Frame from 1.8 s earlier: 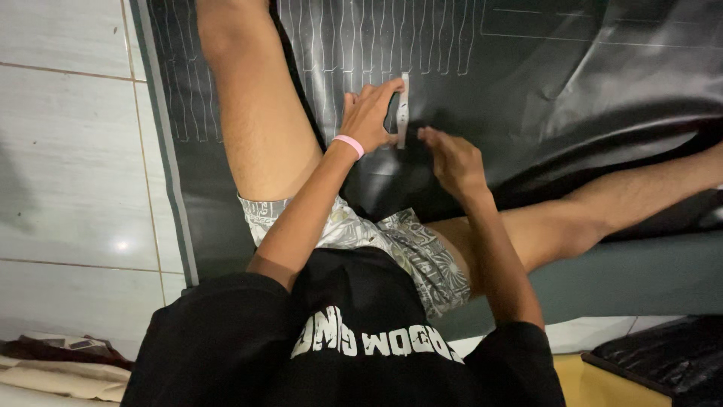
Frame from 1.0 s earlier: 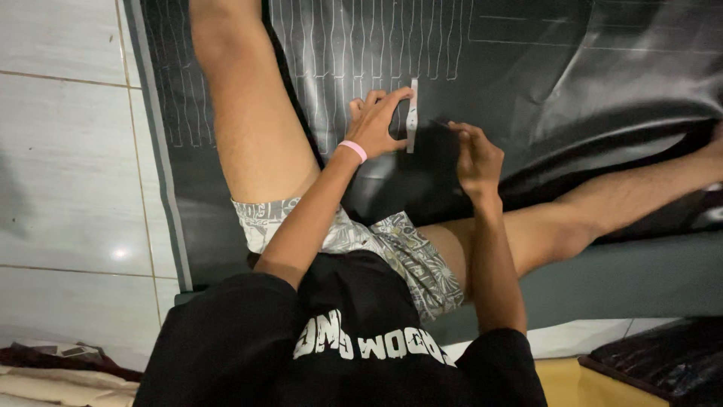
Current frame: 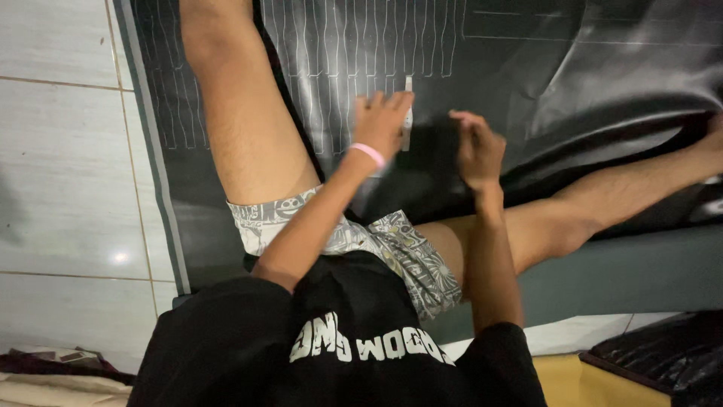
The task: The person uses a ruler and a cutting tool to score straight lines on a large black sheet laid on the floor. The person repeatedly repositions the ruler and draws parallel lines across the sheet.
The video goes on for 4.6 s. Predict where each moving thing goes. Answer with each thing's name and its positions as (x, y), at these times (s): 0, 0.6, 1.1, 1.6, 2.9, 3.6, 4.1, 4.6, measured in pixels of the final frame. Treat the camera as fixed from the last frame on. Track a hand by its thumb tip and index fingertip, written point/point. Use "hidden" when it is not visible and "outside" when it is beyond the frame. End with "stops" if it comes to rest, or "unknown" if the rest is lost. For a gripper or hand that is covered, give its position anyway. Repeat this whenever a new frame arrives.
small white template ruler: (408, 113) (409, 113) (413, 115) (416, 118) stops
thin dark scoring pen: (451, 114) (431, 95) (414, 79) (419, 163) (451, 127) (451, 126) (441, 97) hidden
left hand: (400, 132)/(407, 101) (459, 144)/(462, 124) (410, 140)/(424, 111) (407, 141)/(409, 122) (418, 147)/(422, 96) (417, 146)/(420, 94) (451, 132)/(442, 115) (470, 150)/(467, 122)
right hand: (464, 114)/(458, 110) (410, 143)/(401, 141) (426, 84)/(423, 78) (434, 167)/(424, 156) (465, 133)/(459, 124) (464, 133)/(460, 126) (456, 105)/(448, 103) (428, 144)/(420, 144)

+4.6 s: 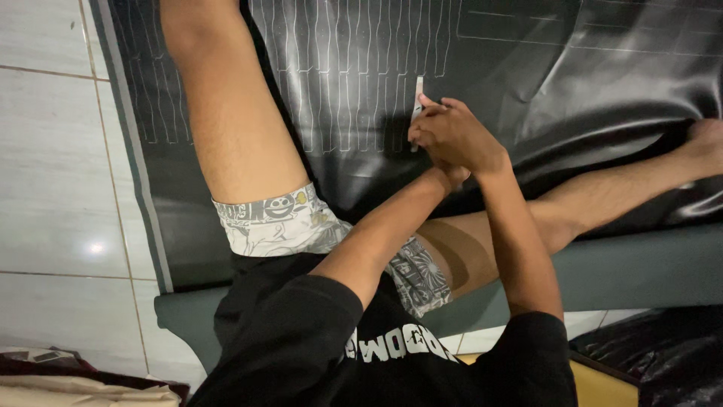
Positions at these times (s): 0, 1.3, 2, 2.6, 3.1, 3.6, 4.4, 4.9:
small white template ruler: (417, 112) (423, 112) (425, 111) (437, 112) (436, 111) (432, 113) (428, 109) (432, 117)
thin dark scoring pen: hidden (431, 157) (440, 125) (471, 120) (471, 121) (491, 107) (467, 98) (453, 93)
left hand: (466, 149)/(464, 120) (413, 135)/(414, 117) (418, 139)/(414, 115) (429, 143)/(436, 89) (429, 141)/(435, 87) (432, 141)/(447, 106) (463, 149)/(464, 119) (430, 131)/(434, 123)
right hand: (426, 141)/(418, 140) (447, 162)/(439, 156) (452, 131)/(446, 124) (489, 125)/(484, 120) (489, 125)/(484, 121) (503, 109)/(495, 109) (436, 132)/(435, 113) (467, 108)/(459, 105)

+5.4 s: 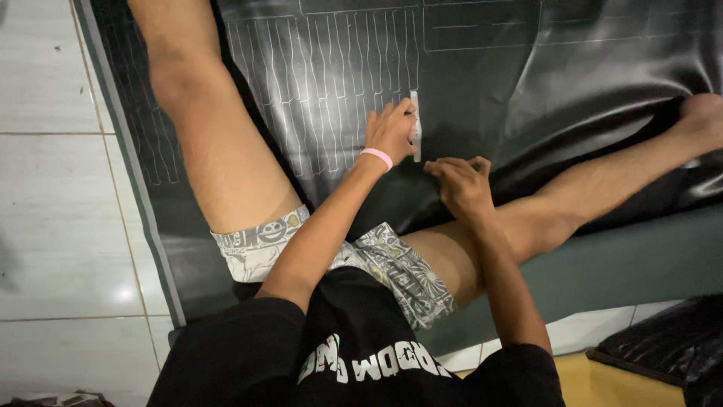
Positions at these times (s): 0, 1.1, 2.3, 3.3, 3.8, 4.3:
small white template ruler: (416, 125) (423, 125) (425, 89) (426, 89) (425, 98) (428, 100)
thin dark scoring pen: (427, 166) (451, 126) (494, 106) (496, 108) hidden hidden
left hand: (412, 150)/(407, 140) (420, 151)/(415, 129) (421, 124)/(420, 78) (424, 123)/(422, 78) (445, 124)/(443, 109) (471, 136)/(465, 113)
right hand: (444, 171)/(432, 168) (470, 128)/(461, 125) (426, 125)/(433, 90) (426, 124)/(434, 91) (465, 90)/(463, 86) (442, 131)/(433, 123)

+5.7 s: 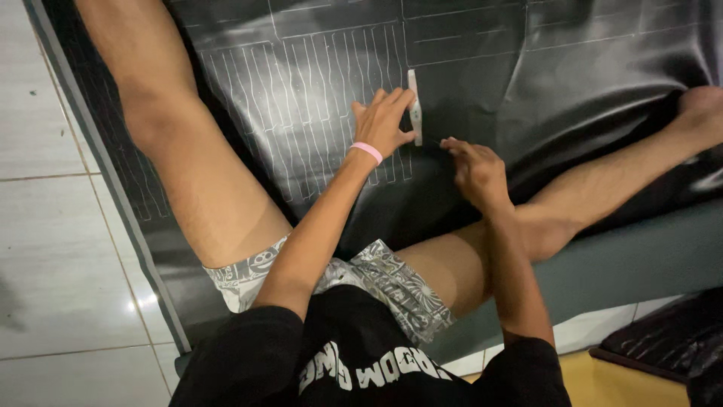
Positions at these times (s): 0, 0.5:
thin dark scoring pen: (441, 144) (429, 117)
right hand: (455, 152)/(447, 143) (448, 120)/(438, 114)

